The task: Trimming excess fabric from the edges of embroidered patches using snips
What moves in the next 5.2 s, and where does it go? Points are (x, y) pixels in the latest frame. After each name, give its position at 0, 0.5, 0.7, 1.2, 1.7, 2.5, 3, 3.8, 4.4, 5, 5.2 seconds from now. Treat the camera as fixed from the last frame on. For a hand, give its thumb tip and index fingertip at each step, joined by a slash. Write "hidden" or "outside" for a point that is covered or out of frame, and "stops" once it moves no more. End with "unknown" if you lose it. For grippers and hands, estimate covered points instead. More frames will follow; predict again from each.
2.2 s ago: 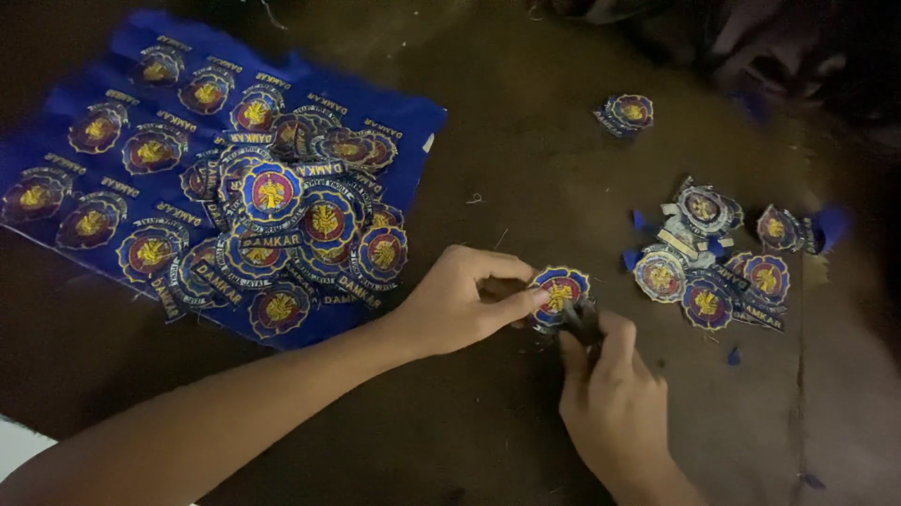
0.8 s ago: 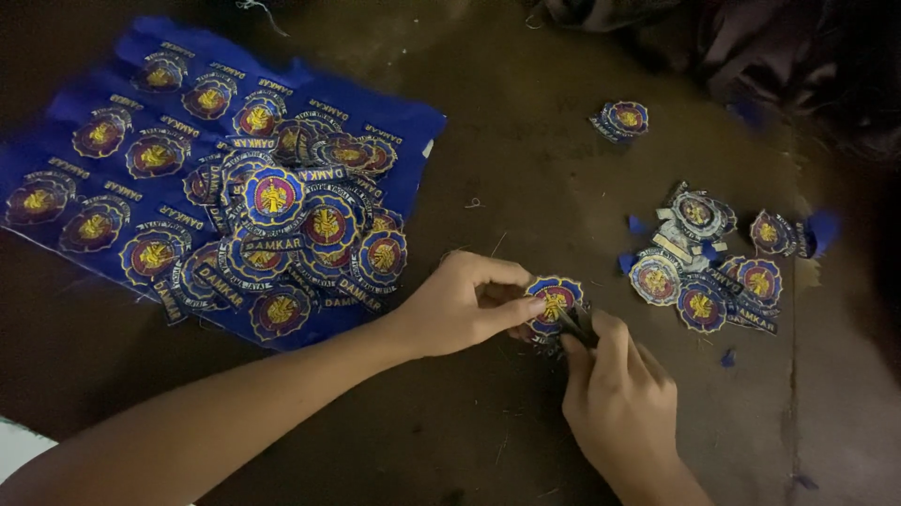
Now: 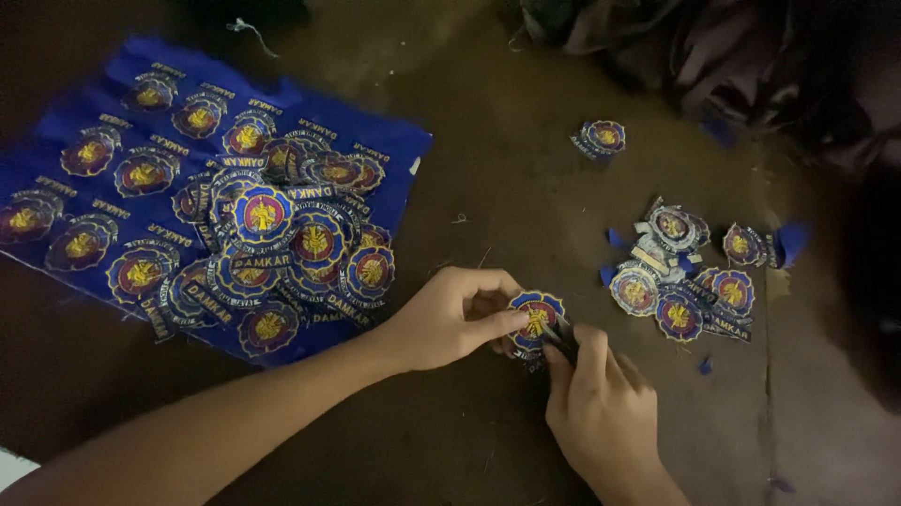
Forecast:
left hand: (524, 324)/(528, 323) (523, 326)/(534, 316) (522, 325)/(531, 317) (526, 335)/(534, 329) (528, 336)/(527, 332) (523, 326)/(534, 313) (524, 329)/(533, 319) (522, 325)/(533, 314) (524, 333)/(541, 318) (520, 327)/(537, 306) (522, 335)/(539, 316)
right hand: (558, 350)/(577, 336) (556, 354)/(573, 341) (555, 354)/(572, 346) (554, 354)/(565, 347) (545, 358)/(559, 352) (557, 353)/(581, 336) (557, 354)/(576, 336) (554, 351)/(578, 340) (554, 349)/(562, 349) (556, 351)/(565, 345) (554, 351)/(569, 345)

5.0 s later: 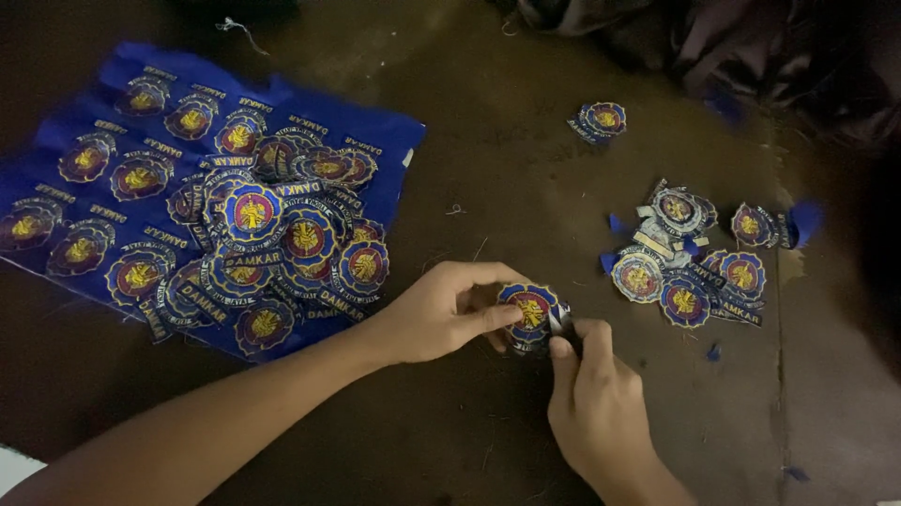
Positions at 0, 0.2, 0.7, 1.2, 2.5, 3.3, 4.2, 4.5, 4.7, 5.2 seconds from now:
blue, red and gold embroidered patch: (529, 312) (531, 319) (531, 313) (532, 311) (523, 320) (520, 328) (520, 328) (520, 333) (522, 331) (522, 325)
right hand: (558, 343)/(568, 337) (557, 344)/(572, 337) (560, 342)/(569, 332) (565, 344)/(584, 323) (555, 339)/(573, 320) stops

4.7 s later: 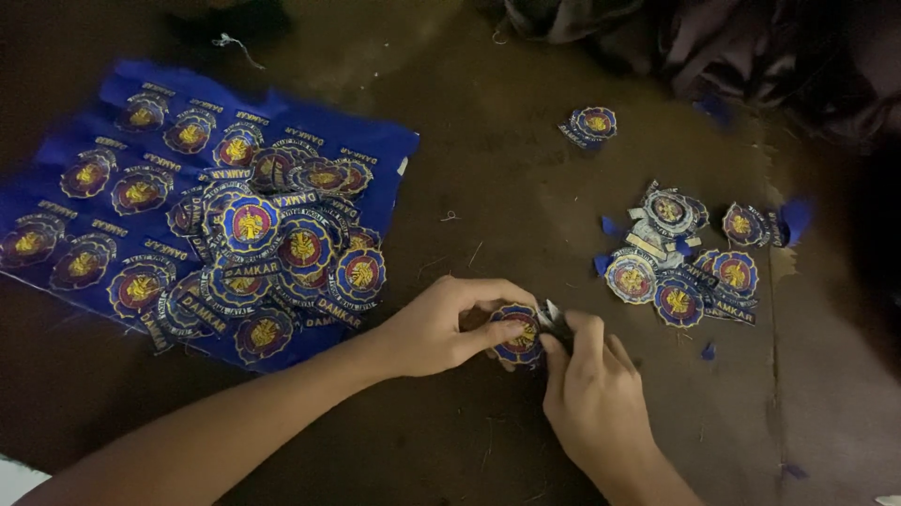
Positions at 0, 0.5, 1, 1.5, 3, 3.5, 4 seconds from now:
blue, red and gold embroidered patch: (517, 333) (516, 327) (520, 337) (515, 290) (521, 300) stops
black thread snips: (558, 326) (554, 326) (545, 335) (567, 325) (531, 333) (532, 334) (530, 340)
left hand: (517, 335)/(536, 316) (517, 325)/(524, 309) (520, 341)/(523, 323) (505, 312)/(516, 277) (511, 314)/(515, 298) (509, 310)/(511, 293) (506, 307)/(515, 292)
right hand: (550, 343)/(567, 324) (552, 343)/(565, 327) (550, 345)/(560, 346) (553, 342)/(574, 318) (529, 351)/(545, 333) (530, 354)/(547, 340) (530, 356)/(536, 343)

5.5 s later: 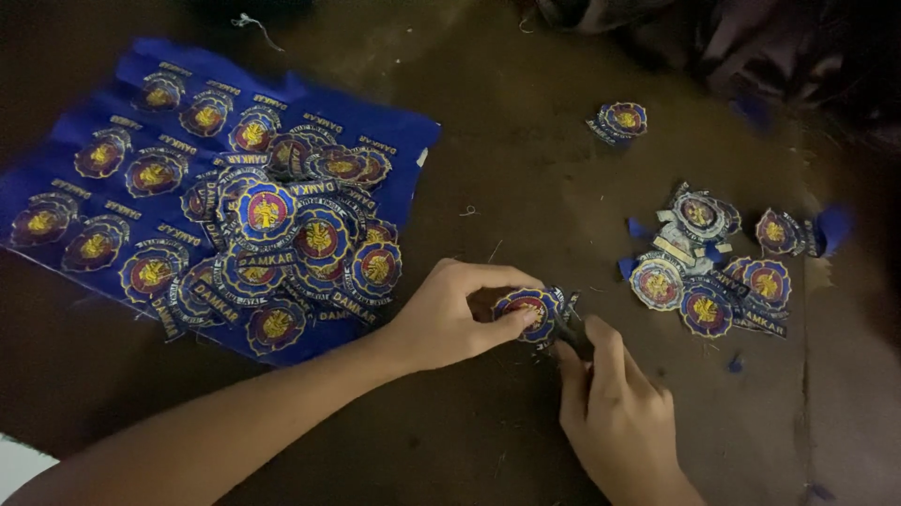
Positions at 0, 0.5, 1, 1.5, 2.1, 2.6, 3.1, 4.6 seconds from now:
left hand: (529, 320)/(544, 293) (534, 319)/(550, 297) (534, 319)/(549, 294) (533, 320)/(546, 302) (528, 317)/(543, 302) (528, 320)/(541, 297) (531, 320)/(542, 298) (532, 332)/(545, 315)
right hand: (571, 349)/(594, 323) (574, 343)/(592, 316) (576, 344)/(596, 312) (566, 350)/(586, 318) (558, 345)/(581, 312) (565, 336)/(586, 308) (565, 339)/(586, 310) (566, 342)/(573, 320)

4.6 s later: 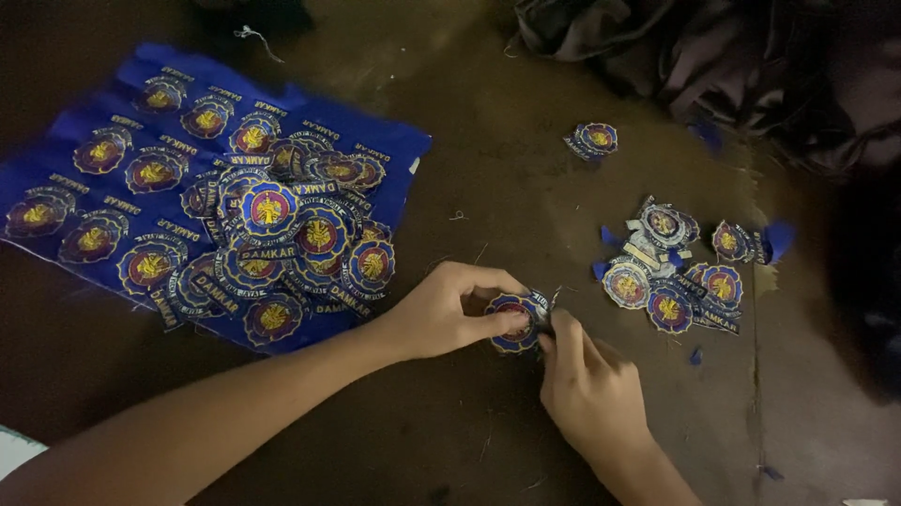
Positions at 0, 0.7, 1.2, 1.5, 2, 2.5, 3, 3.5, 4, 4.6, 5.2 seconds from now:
blue, red and gold embroidered patch: (514, 320) (515, 317) (508, 320) (522, 310) (536, 297) (521, 304) (531, 289) (519, 258) stops
black thread snips: (545, 329) (549, 325) (608, 333) (600, 339) (607, 345) (588, 343) (609, 340) (557, 321) (547, 320) (545, 320) (540, 317)
left hand: (519, 326)/(531, 310) (519, 323)/(531, 307) (515, 326)/(527, 313) (523, 310)/(535, 277) (521, 315)/(534, 268) (520, 341)/(523, 305) (523, 343)/(535, 290) (511, 314)/(518, 273) (513, 315)/(516, 273) (512, 318)/(516, 271) (511, 318)/(522, 278)
right hand: (550, 338)/(556, 316) (553, 338)/(555, 321) (568, 325)/(577, 314) (561, 330)/(557, 339) (570, 330)/(563, 329) (550, 337)/(543, 344) (565, 328)/(561, 320) (544, 343)/(572, 306) (542, 339)/(562, 309) (545, 338)/(561, 309) (542, 341)/(548, 313)

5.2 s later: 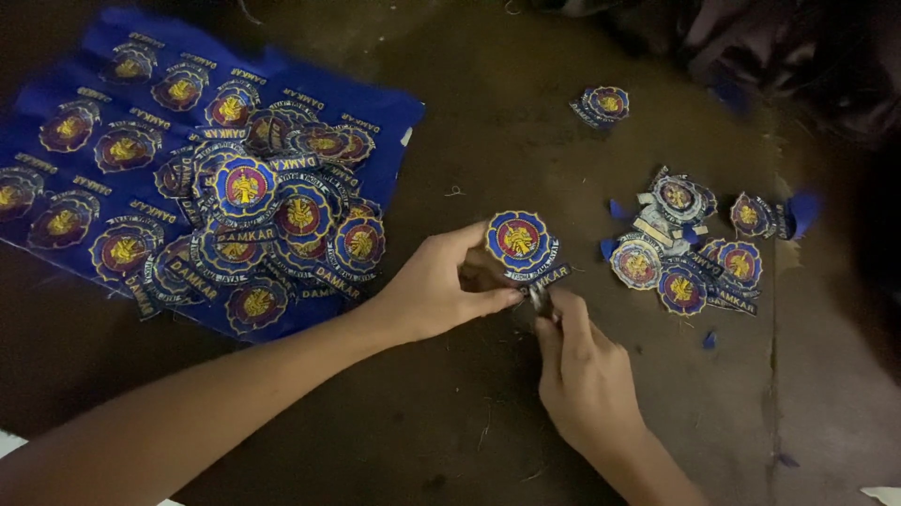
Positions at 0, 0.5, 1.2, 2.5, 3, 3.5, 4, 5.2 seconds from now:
blue, red and gold embroidered patch: (520, 245) (521, 245) (527, 250) (546, 267) (548, 266) (550, 264) (539, 263) (510, 243)
black thread snips: (542, 302) (541, 306) (532, 314) (541, 316) (539, 315) (550, 316) (611, 333) (559, 314)
left hand: (511, 304)/(523, 261) (514, 307)/(518, 264) (513, 309)/(520, 275) (507, 318)/(524, 288) (508, 317)/(532, 288) (507, 316)/(533, 278) (520, 330)/(528, 300) (513, 292)/(513, 297)
right hand: (544, 327)/(551, 297) (547, 329)/(549, 312) (539, 333)/(543, 318) (547, 328)/(568, 323) (545, 324)/(560, 321) (554, 321)/(572, 324) (572, 318)/(570, 307) (553, 320)/(570, 307)

